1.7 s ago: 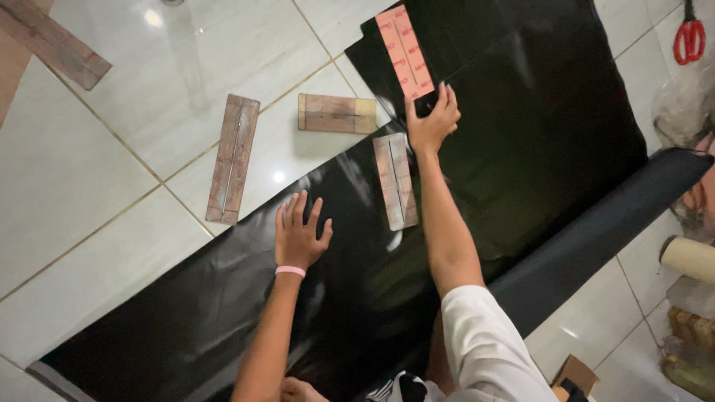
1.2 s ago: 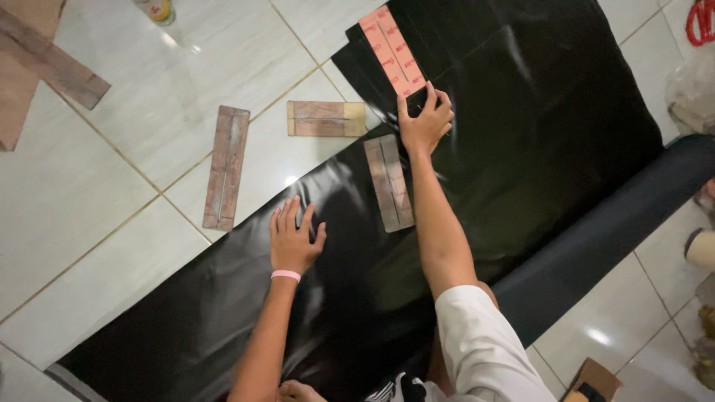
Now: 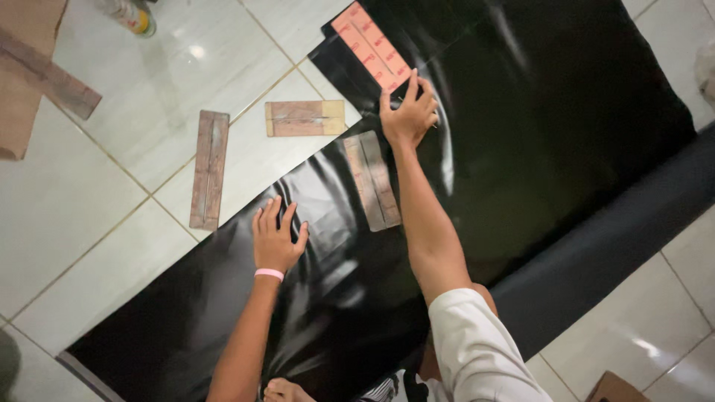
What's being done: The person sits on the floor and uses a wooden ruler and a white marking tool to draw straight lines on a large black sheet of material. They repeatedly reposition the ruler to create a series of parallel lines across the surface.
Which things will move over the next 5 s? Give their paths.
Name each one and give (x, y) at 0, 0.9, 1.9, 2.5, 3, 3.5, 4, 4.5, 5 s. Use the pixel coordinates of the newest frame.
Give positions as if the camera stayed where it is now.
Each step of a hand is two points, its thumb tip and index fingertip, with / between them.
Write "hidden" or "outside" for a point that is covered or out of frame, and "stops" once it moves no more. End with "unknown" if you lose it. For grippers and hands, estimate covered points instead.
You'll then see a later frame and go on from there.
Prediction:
wide gray-pink slotted ruler: (372, 181) (372, 181) (372, 181) (334, 247) (263, 322) (241, 346) (265, 353) (268, 379) (255, 389)
short slotted ruler with yellow ends: (305, 117) (305, 117) (390, 177) (342, 247) (277, 316) (259, 333) (278, 336) (276, 356) (263, 367)
thin marking pen: (433, 123) hidden hidden (360, 280) hidden hidden hidden hidden hidden
left hand: (303, 224)/(292, 204) (310, 224)/(298, 203) (317, 212)/(304, 191) (314, 253)/(307, 239) (252, 296)/(287, 268) (229, 321)/(267, 284) (255, 321)/(278, 300) (251, 344)/(268, 318) (243, 356)/(247, 336)
right hand: (385, 89)/(416, 67) (391, 89)/(425, 65) (380, 189)/(415, 164) (350, 264)/(368, 235) (305, 323)/(318, 293) (296, 345)/(303, 307) (307, 342)/(311, 311) (304, 361)/(302, 333) (291, 371)/(283, 343)

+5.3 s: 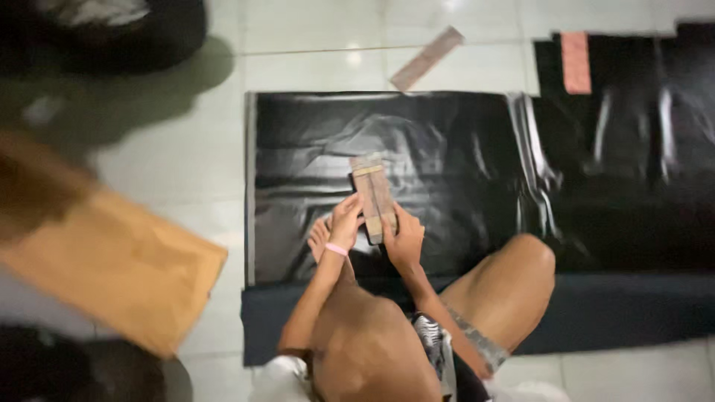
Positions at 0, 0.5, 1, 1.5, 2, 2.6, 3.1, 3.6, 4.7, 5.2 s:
wide gray-pink slotted ruler: (373, 198) (339, 183) (322, 162) (293, 142) (289, 145) (290, 144) (288, 143) (293, 143) stops
short slotted ruler with yellow ends: (374, 201) (361, 178) (400, 137) stops
thin marking pen: hidden hidden hidden hidden hidden hidden hidden (278, 118) (295, 97) (290, 187)
left hand: (362, 195)/(365, 188) (331, 177)/(331, 183) (278, 174)/(269, 137) (279, 182)/(274, 133) (281, 180)/(276, 131) (281, 182)/(277, 132) (280, 180)/(276, 130) (287, 174)/(295, 136) (291, 147)/(295, 137) (287, 146)/(295, 138)
right hand: (385, 219)/(395, 204) (372, 189)/(376, 188) (331, 202)/(352, 166) (285, 181)/(303, 137) (284, 185)/(294, 141) (289, 189)/(298, 144) (282, 186)/(295, 140) (286, 115)/(283, 111) (297, 91)/(297, 93) (301, 194)/(288, 189)

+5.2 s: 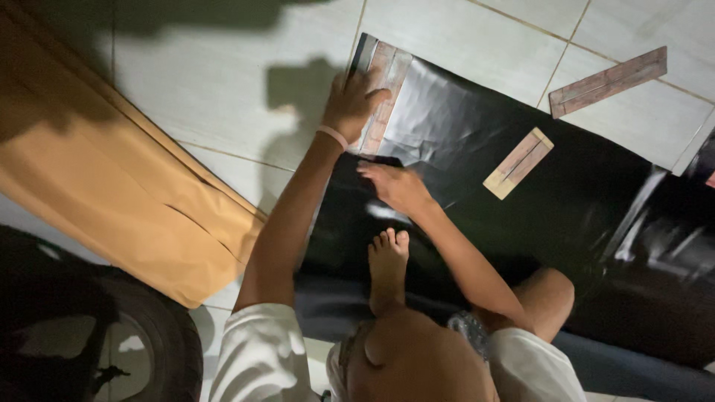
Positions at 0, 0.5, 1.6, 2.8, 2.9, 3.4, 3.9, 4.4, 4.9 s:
wide gray-pink slotted ruler: (379, 99) (379, 101) (413, 115) (406, 112) stops
thin marking pen: (366, 165) (400, 104) hidden hidden hidden (472, 115) (434, 110) (400, 172) hidden
left hand: (375, 101)/(387, 93) (356, 136)/(369, 75) (381, 128)/(395, 81) (376, 140)/(400, 93) (375, 148)/(394, 93) (374, 156)/(412, 95) (376, 159)/(420, 96) (374, 156)/(421, 96) (377, 150)/(409, 78)
right hand: (375, 179)/(363, 167) (408, 104)/(402, 99) (395, 171)/(423, 137) (388, 169)/(415, 134) (389, 168)/(415, 134) (483, 109)/(476, 106) (440, 128)/(433, 109) (408, 186)/(399, 174) (400, 161)/(397, 157)

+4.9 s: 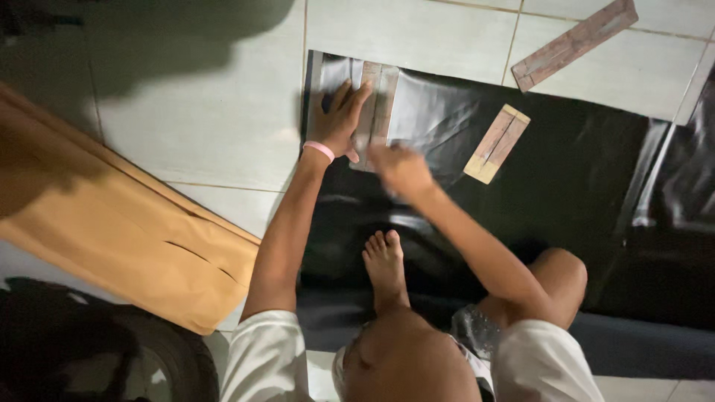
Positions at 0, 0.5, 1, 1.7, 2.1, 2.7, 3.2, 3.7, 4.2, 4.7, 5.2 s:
wide gray-pink slotted ruler: (373, 117) (408, 129) (410, 125) (410, 126) (410, 125) (411, 126) (410, 127) (411, 126) (412, 124) (448, 131) (446, 131)
thin marking pen: hidden hidden hidden hidden hidden (446, 87) (402, 191) (434, 124) (444, 161) hidden hidden
left hand: (356, 158)/(371, 85) (389, 176)/(392, 110) (380, 164)/(395, 111) (383, 168)/(394, 113) (385, 171)/(393, 113) (386, 165)/(423, 106) (386, 173)/(423, 109) (386, 173)/(412, 100) (388, 176)/(407, 115) (414, 176)/(429, 115) (413, 177)/(426, 115)
right hand: (376, 165)/(373, 162) (415, 174)/(435, 149) (402, 185)/(423, 148) (404, 184)/(422, 151) (404, 182)/(423, 151) (457, 95)/(453, 84) (411, 205)/(401, 191) (443, 133)/(437, 123) (452, 169)/(447, 167) (433, 189)/(453, 163) (430, 189)/(451, 163)

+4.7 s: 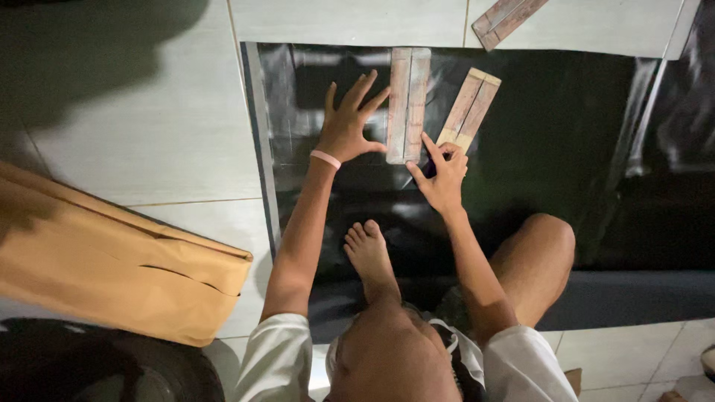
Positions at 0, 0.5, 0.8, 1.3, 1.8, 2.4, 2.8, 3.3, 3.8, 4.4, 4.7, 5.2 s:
wide gray-pink slotted ruler: (408, 106) (406, 106) (405, 106) (404, 105) (405, 105) (404, 105) (404, 107) (406, 107) (434, 116) (434, 116) (434, 116) (456, 103)
short slotted ruler with yellow ends: (468, 112) (468, 112) (468, 112) (468, 112) (468, 112) (468, 112) (468, 112) (468, 112) (468, 112) (518, 36) outside outside
long brown slotted ruler: (511, 16) (511, 16) (511, 16) (511, 16) (511, 16) (511, 16) (511, 16) (511, 16) (511, 16) outside outside outside
thin marking pen: hidden hidden hidden hidden (437, 58) (402, 168) (429, 90) (446, 147) (648, 200) (565, 99) (536, 118) (492, 147)
left hand: (386, 156)/(389, 89) (385, 157)/(387, 89) (384, 157)/(385, 89) (385, 152)/(388, 97) (395, 112)/(415, 88) (382, 115)/(418, 83) (384, 152)/(388, 73) (389, 150)/(386, 78) (379, 152)/(379, 82) (405, 163)/(407, 103) (391, 142)/(386, 71) (385, 193)/(365, 146)
right hand: (407, 166)/(424, 136) (405, 167)/(421, 136) (404, 166)/(421, 136) (433, 147)/(449, 131) (447, 65)/(441, 54) (413, 180)/(404, 170) (437, 103)/(428, 94) (451, 155)/(447, 151) (557, 203)/(577, 171) (501, 88)/(513, 62) (515, 47)/(547, 6) (430, 159)/(439, 128)

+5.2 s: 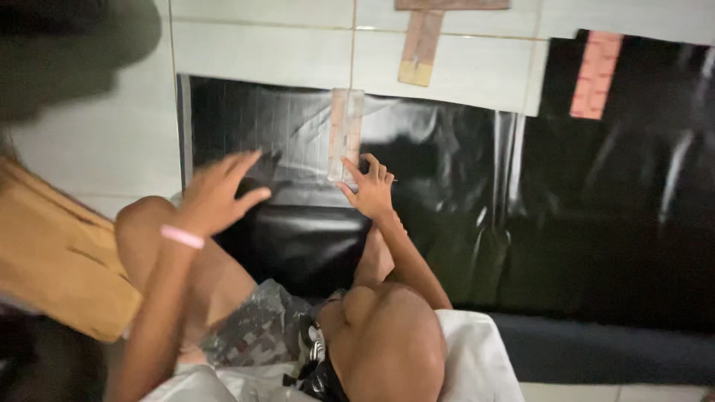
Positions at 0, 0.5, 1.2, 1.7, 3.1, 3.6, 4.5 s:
thin marking pen: (392, 180) hidden hidden hidden (378, 157) (369, 108) (369, 189)
left hand: (264, 196)/(252, 156) (308, 225)/(306, 201) (320, 164)/(315, 127) (325, 182)/(330, 129) (329, 191)/(334, 128) (326, 187)/(353, 129) (328, 190)/(344, 126)
right hand: (338, 185)/(344, 159) (324, 246)/(326, 215) (351, 183)/(362, 146) (343, 198)/(357, 162) (355, 181)/(372, 152) (377, 111)/(373, 103) (377, 198)/(366, 190)

